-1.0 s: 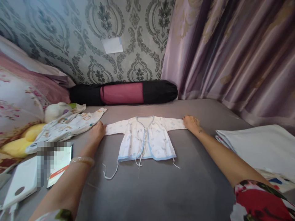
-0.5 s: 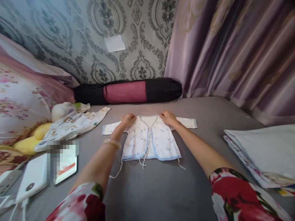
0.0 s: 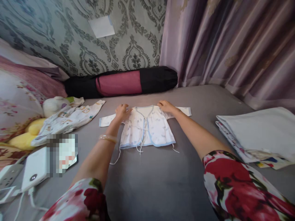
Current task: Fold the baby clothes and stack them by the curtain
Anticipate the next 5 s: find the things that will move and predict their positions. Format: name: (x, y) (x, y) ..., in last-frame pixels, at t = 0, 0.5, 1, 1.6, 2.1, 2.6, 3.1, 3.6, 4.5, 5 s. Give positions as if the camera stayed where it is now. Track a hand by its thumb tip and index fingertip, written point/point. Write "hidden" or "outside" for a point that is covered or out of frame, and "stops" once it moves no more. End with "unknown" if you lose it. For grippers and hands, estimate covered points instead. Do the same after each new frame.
left hand: (130, 109)/(128, 107) (118, 141)/(119, 140) (117, 155)/(115, 158) (104, 140)/(106, 138) (146, 142)/(144, 138) (136, 135)/(137, 136) (147, 136)/(148, 136) (126, 141)/(127, 133) (121, 146)/(123, 139) (119, 147)/(122, 144)
right hand: (158, 105)/(158, 106) (147, 143)/(146, 135) (157, 140)/(155, 141) (162, 133)/(159, 131) (154, 134)/(150, 130) (154, 128)/(154, 130) (150, 124)/(150, 127) (145, 125)/(146, 130) (144, 116)/(142, 113) (146, 116)/(144, 113)

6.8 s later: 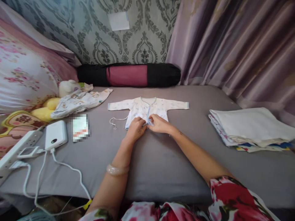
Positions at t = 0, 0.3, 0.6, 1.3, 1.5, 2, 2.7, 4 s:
left hand: (147, 126)/(147, 124) (147, 124)/(147, 124) (147, 124)/(149, 126) (146, 124)/(149, 123) (145, 123)/(148, 122) (144, 123)/(147, 123) (151, 121)/(148, 122) (156, 118)/(156, 118)
right hand: (149, 126)/(148, 120) (150, 123)/(149, 121) (150, 117)/(146, 116) (168, 130)/(167, 122) (167, 127)/(167, 122) (173, 127)/(167, 125) (172, 123)/(172, 129) (153, 102)/(149, 102)

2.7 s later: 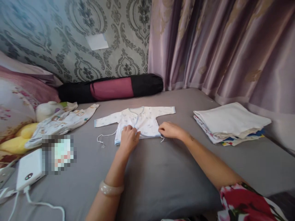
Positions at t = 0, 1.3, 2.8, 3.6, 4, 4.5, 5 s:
left hand: (139, 132)/(138, 133) (145, 127)/(145, 127) (143, 128)/(137, 123) (132, 127)/(131, 123) (129, 127)/(130, 123) (141, 128)/(137, 123) (141, 133)/(139, 126)
right hand: (160, 130)/(161, 135) (140, 111)/(138, 112) (138, 110)/(139, 106) (136, 123)/(137, 117) (134, 128)/(134, 121) (144, 120)/(146, 113) (168, 106)/(170, 105)

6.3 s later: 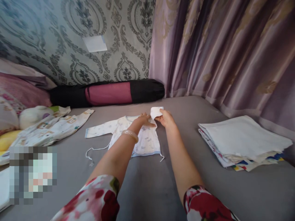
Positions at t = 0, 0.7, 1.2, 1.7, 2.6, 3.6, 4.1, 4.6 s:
left hand: (156, 127)/(151, 118) (127, 139)/(125, 132) (124, 139)/(124, 133) (122, 139)/(124, 133) (135, 145)/(131, 135) (113, 142)/(111, 148) (103, 158)/(99, 156) (87, 156)/(86, 157)
right hand: (159, 110)/(158, 108) (146, 115)/(143, 113) (133, 119)/(133, 115) (125, 121)/(130, 117) (138, 120)/(143, 114) (118, 125)/(122, 118) (118, 124)/(121, 118) (107, 154)/(111, 141)

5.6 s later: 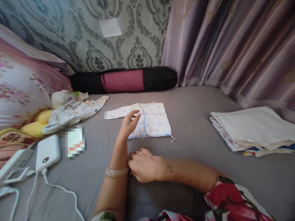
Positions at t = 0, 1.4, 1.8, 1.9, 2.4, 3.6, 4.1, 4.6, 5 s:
left hand: (137, 115)/(138, 113) (136, 121)/(135, 116) (135, 120)/(134, 116) (136, 120)/(134, 116) (139, 119)/(136, 117) stops

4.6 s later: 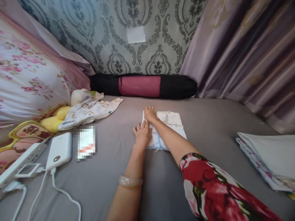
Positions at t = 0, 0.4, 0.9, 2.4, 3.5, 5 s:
white baby shirt with blue trim: (163, 130) (162, 130) (162, 130) (162, 130) (163, 131) (163, 123)
left hand: (151, 128)/(149, 122) (153, 128)/(151, 122) (151, 127)/(150, 123) (160, 134)/(156, 125) (155, 137)/(152, 127) (143, 125)/(143, 125)
right hand: (145, 110)/(145, 109) (152, 116)/(151, 111) (150, 117)/(148, 113) (168, 119)/(169, 113) (179, 137)/(176, 128) (185, 130)/(180, 127)

